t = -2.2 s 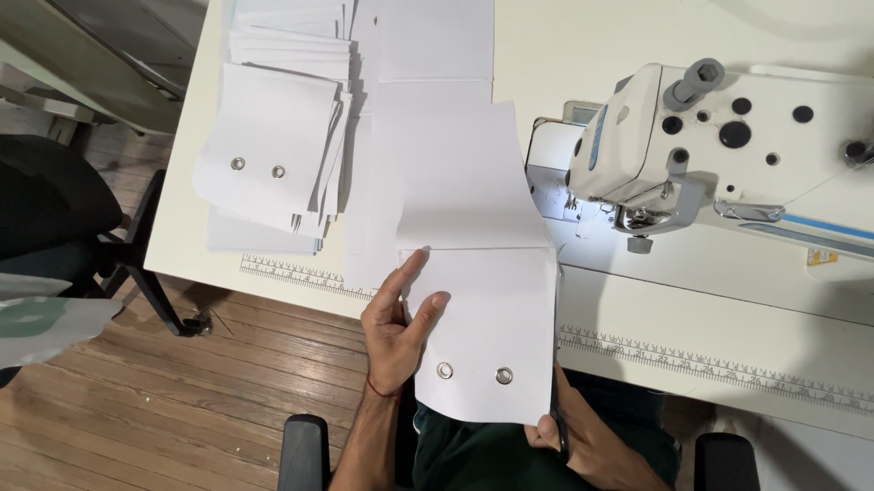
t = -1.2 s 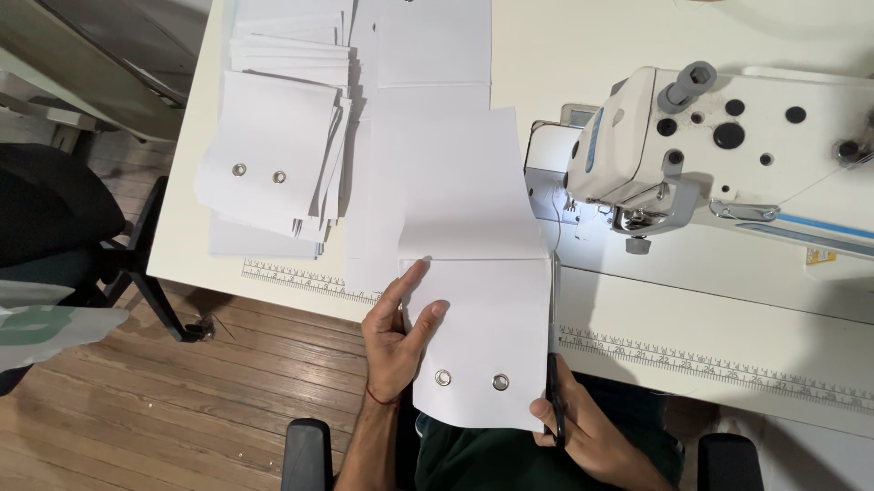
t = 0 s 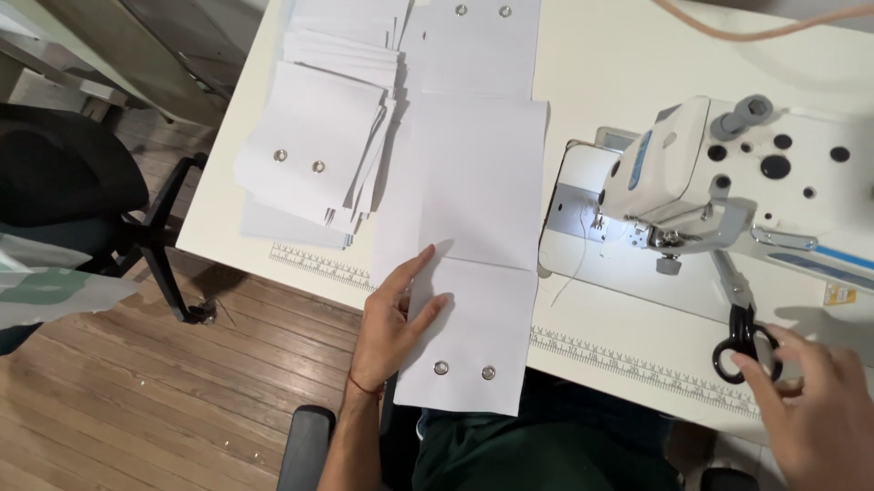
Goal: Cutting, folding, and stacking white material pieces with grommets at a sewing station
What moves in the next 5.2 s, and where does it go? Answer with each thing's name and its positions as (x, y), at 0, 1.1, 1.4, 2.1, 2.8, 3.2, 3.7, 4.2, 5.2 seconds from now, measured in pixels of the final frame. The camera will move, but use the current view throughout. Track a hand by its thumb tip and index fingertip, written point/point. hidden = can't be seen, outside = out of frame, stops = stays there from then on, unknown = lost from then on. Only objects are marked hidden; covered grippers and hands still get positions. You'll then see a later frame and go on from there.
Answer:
long sewn white panel with grommets: (472, 259) (347, 254) (465, 213) (438, 133) (422, 149) stops
stack of white grommet pieces: (328, 116) (328, 116) (328, 116) (328, 116) (335, 121) (320, 103) (303, 107) (222, 105) (144, 0)
small white piece with two grommets: (310, 139) (310, 139) (310, 139) (319, 140) (284, 251) (337, 266) (363, 280) (365, 281) (345, 296)
left hand: (445, 298)/(431, 248) (141, 386)/(252, 265) (438, 281)/(400, 218) (321, 103)/(325, 67) (216, 232)/(238, 228) (324, 214)/(321, 211) (340, 228)/(339, 220) (335, 235)/(333, 227) (304, 279)/(309, 274)
right hand: (734, 365)/(765, 331) (468, 260)/(457, 243) (527, 173)/(543, 134) (458, 157)/(453, 125) (373, 43)/(378, 16) (357, 16)/(363, 7) (316, 24)/(351, 14) (337, 92)/(312, 69) (382, 23)/outside

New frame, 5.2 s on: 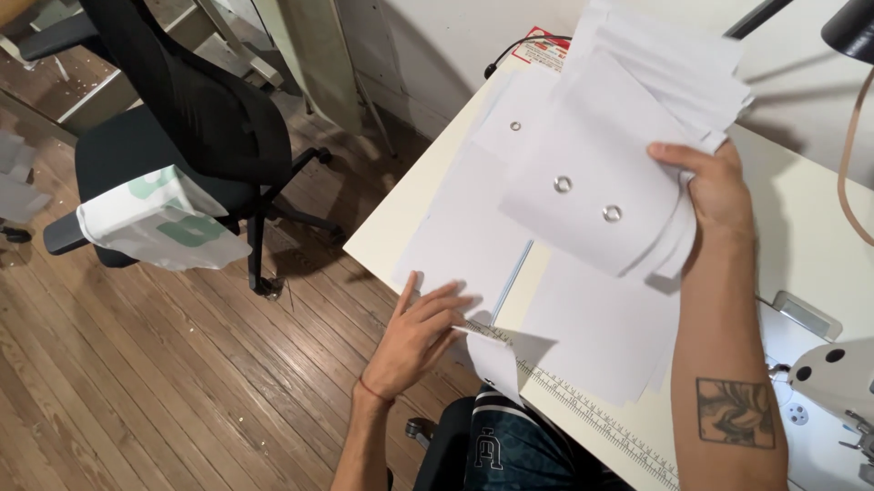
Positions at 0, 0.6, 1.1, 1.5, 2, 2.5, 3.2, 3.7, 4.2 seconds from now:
stack of white grommet pieces: (625, 147) (474, 235) (438, 206) (438, 206) (438, 206) (438, 206) (454, 179) (461, 163) (469, 174)
small white piece with two grommets: (488, 359) (482, 361) (492, 356) (493, 352) (518, 384) (509, 374) (478, 325) (470, 317) (469, 321)
small white piece with two grommets: (519, 112) (519, 112) (545, 106) (587, 51) (460, 251) (459, 244) (468, 199) (472, 197) (474, 187)
long plain white sheet: (467, 225) (467, 225) (467, 225) (467, 225) (467, 225) (537, 135) (556, 87) hidden hidden
left hand: (463, 332)/(467, 328) (460, 328)/(469, 320) (469, 327)/(470, 324) (469, 324)/(465, 325) (506, 373)/(502, 363) (499, 341)/(492, 343) (486, 274)/(499, 255) (488, 265)/(483, 262) (486, 270)/(480, 267)
right hand: (646, 150)/(669, 108) (490, 220)/(488, 167) (561, 125)/(606, 81) (640, 17)/(630, 3) (482, 175)/(486, 176) (573, 95)/(591, 91) (597, 15)/(599, 20) unknown

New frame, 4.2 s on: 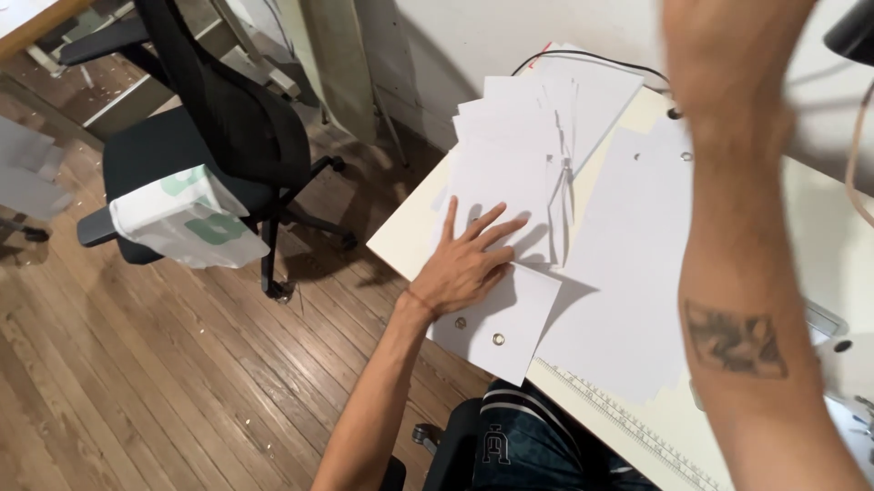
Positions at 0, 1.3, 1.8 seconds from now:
stack of white grommet pieces: (512, 170) (556, 204) (556, 204)
small white piece with two grommets: (497, 318) (651, 408) (659, 409)
small white piece with two grommets: (503, 191) (515, 208) (515, 208)
long plain white sheet: hidden (799, 370) (853, 383)
left hand: (513, 270)/(506, 267) (664, 353)/(677, 341) (662, 348)/(672, 342)
right hand: (598, 9)/(624, 16) outside outside

